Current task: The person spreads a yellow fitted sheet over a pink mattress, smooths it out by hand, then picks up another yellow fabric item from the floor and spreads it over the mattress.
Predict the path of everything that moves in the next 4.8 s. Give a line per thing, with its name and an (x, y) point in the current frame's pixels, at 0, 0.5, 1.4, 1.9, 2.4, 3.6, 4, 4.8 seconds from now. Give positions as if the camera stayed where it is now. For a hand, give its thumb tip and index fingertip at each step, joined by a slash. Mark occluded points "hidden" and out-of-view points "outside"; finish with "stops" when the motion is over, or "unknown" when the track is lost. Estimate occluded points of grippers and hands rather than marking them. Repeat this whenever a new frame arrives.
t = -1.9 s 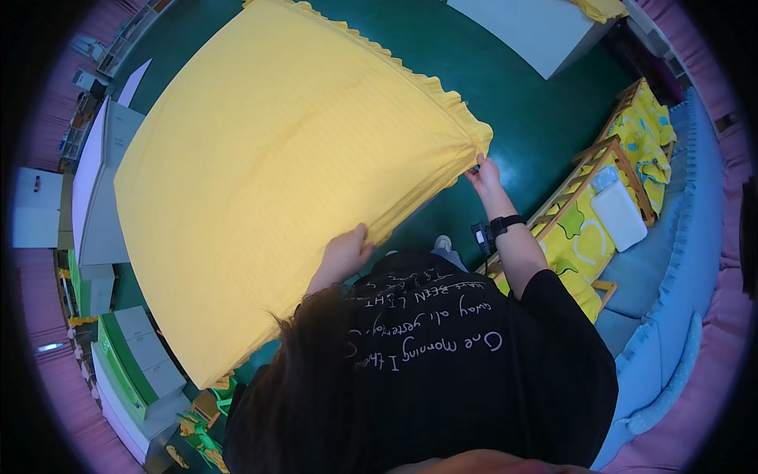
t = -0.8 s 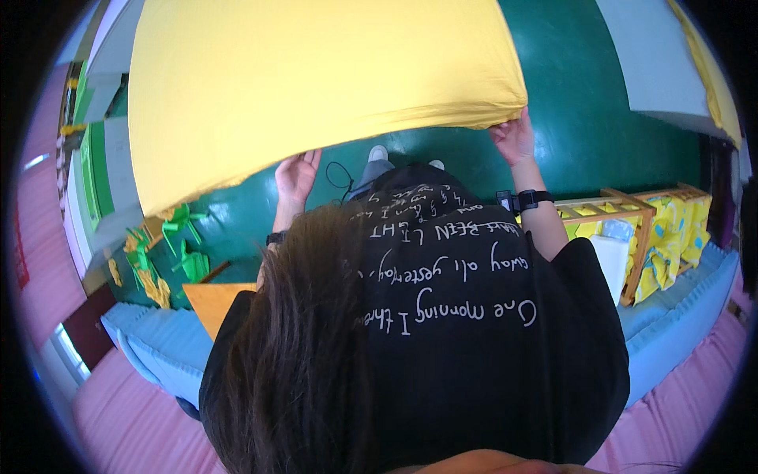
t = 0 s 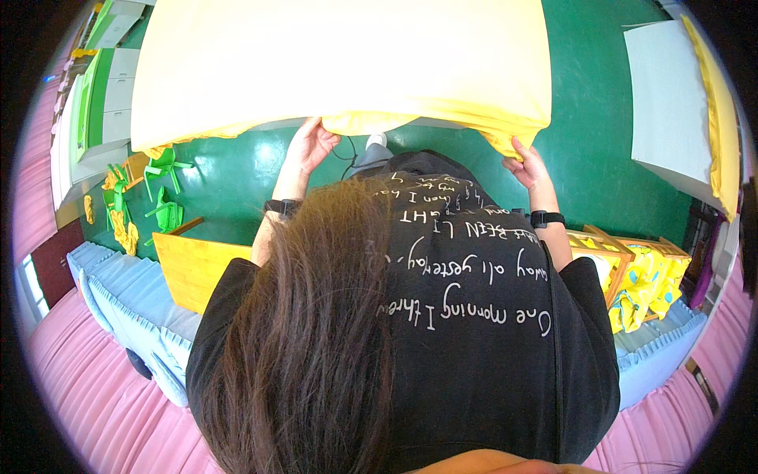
yellow ruffled fitted sheet: (341, 59) (350, 63) (353, 66) (352, 60) (359, 32) (309, 36) outside outside
left hand: (318, 116)/(328, 114) (312, 147)/(329, 141) (372, 126)/(380, 124) (334, 133)/(343, 126) (230, 137)/(246, 116) (263, 156)/(270, 159) (237, 137)/(242, 127) (228, 278)/(227, 275)
right hand: (517, 139)/(509, 138) (531, 149)/(525, 136) (495, 137)/(489, 128) (492, 143)/(493, 146) (498, 142)/(497, 148) (339, 121)/(340, 123) (356, 106)/(350, 120) (231, 155)/(233, 158)

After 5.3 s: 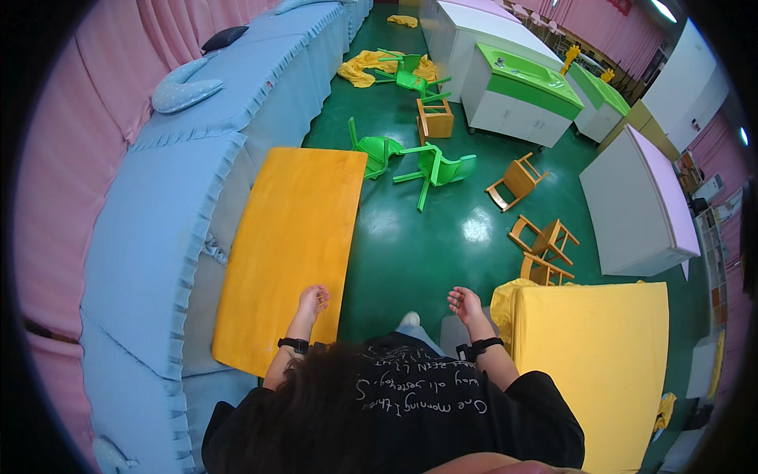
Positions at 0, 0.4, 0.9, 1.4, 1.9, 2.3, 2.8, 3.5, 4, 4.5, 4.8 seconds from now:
left hand: (319, 288)/(323, 287) (323, 246)/(327, 245) (345, 192)/(347, 193) (400, 149)/(402, 150) (477, 141)/(479, 143) (508, 131)/(508, 134) (535, 127)/(536, 129) (548, 128)/(548, 131) (599, 144)/(599, 146) (634, 187)/(633, 189) (648, 230)/(647, 233)
right hand: (461, 288)/(456, 288) (466, 238)/(461, 238) (473, 202)/(468, 204) (515, 200)/(511, 201) (556, 240)/(554, 239) (566, 211)/(564, 210) (600, 187)/(598, 186) (617, 177)/(615, 177) (636, 218)/(634, 218) (626, 255)/(626, 253) (636, 280)/(632, 281)

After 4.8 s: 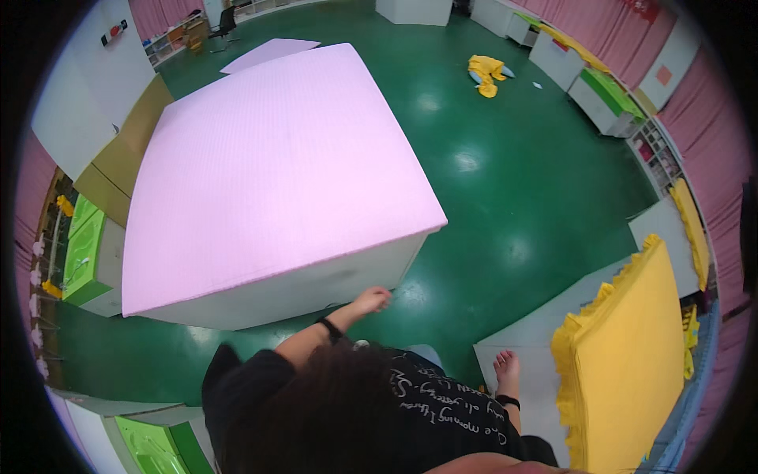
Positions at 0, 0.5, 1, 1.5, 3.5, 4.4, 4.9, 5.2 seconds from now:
left hand: (385, 297)/(389, 297) (491, 212)/(494, 213) (466, 159)/(468, 160) (520, 130)/(520, 132) (451, 69)/(449, 71) (438, 34)/(439, 36) (457, 26)/(458, 26) (459, 29)/(459, 30)
right hand: (510, 351)/(505, 350) (545, 279)/(541, 279) (561, 232)/(558, 232) (587, 219)/(584, 218) (524, 74)/(522, 75) (503, 52)/(502, 52) (489, 62)/(488, 63) (478, 69)/(478, 71)

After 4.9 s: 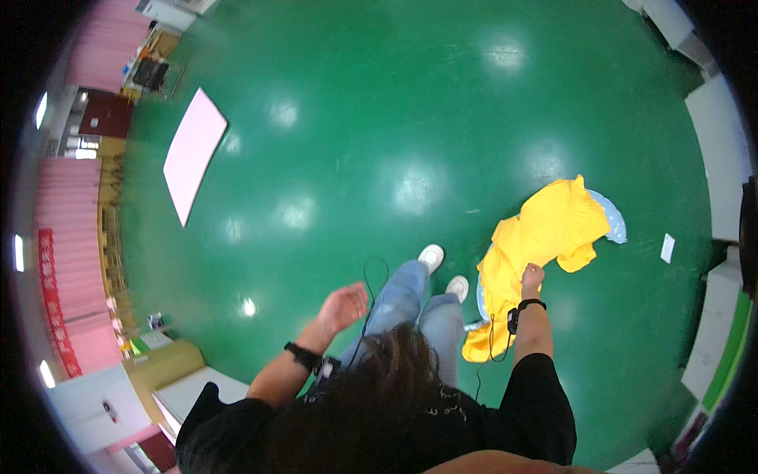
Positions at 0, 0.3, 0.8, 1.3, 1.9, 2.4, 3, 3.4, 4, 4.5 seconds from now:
yellow ruffled fitted sheet: (535, 243) (525, 239) (540, 245) (534, 286) (507, 334) (456, 355) (428, 412) (434, 429) (351, 452) outside
left hand: (353, 289)/(360, 287) (378, 274)/(382, 273) (386, 270)/(391, 268) (453, 276)/(458, 281) (528, 310)/(540, 331) (493, 371)/(490, 370) (430, 472)/(427, 470) outside outside outside
right hand: (527, 265)/(527, 264) (498, 256)/(498, 255) (510, 256)/(506, 261) (507, 324)/(498, 326) (525, 391)/(517, 384) (427, 407)/(427, 400) (410, 392)/(409, 415) (401, 415)/(401, 413) (308, 465)/(310, 465) outside

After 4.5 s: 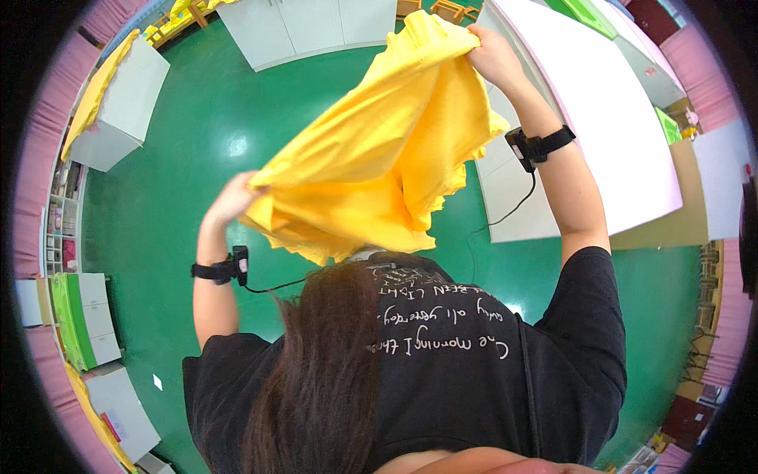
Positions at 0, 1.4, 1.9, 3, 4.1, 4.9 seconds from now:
yellow ruffled fitted sheet: (379, 160) (557, 46) (597, 129) (574, 92) (568, 94) (565, 67)
left hand: (266, 189)/(271, 180) (644, 5)/(656, 3) (533, 42)/(549, 41) (508, 44)/(517, 44) (496, 43)/(498, 46) (491, 22)/(495, 34)

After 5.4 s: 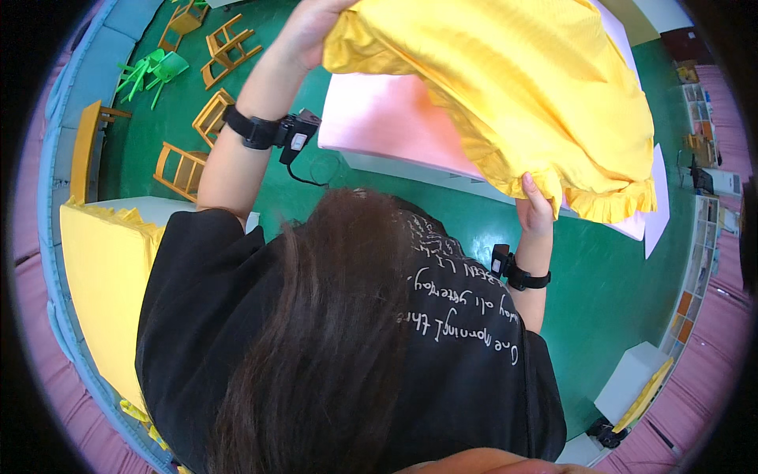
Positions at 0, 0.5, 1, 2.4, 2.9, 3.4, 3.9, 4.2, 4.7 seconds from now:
yellow ruffled fitted sheet: (521, 89) (469, 108) (474, 109) (543, 109) (613, 151) (620, 147) (638, 177) (651, 200) (655, 213)
left hand: outside (324, 97)/(332, 93) (327, 115)/(336, 116) (393, 87)/(396, 83) (584, 208)/(590, 201) (620, 206)/(634, 185) (636, 209)/(638, 203) (646, 239)/(651, 233) (642, 262)/(645, 256)
right hand: (524, 178)/(529, 155) (438, 196)/(439, 197) (437, 199)/(443, 204) (507, 257)/(502, 255) (545, 328)/(542, 324) (579, 331)/(576, 327) (627, 277)/(624, 273) (646, 223)/(639, 215) (665, 200)/(658, 189)

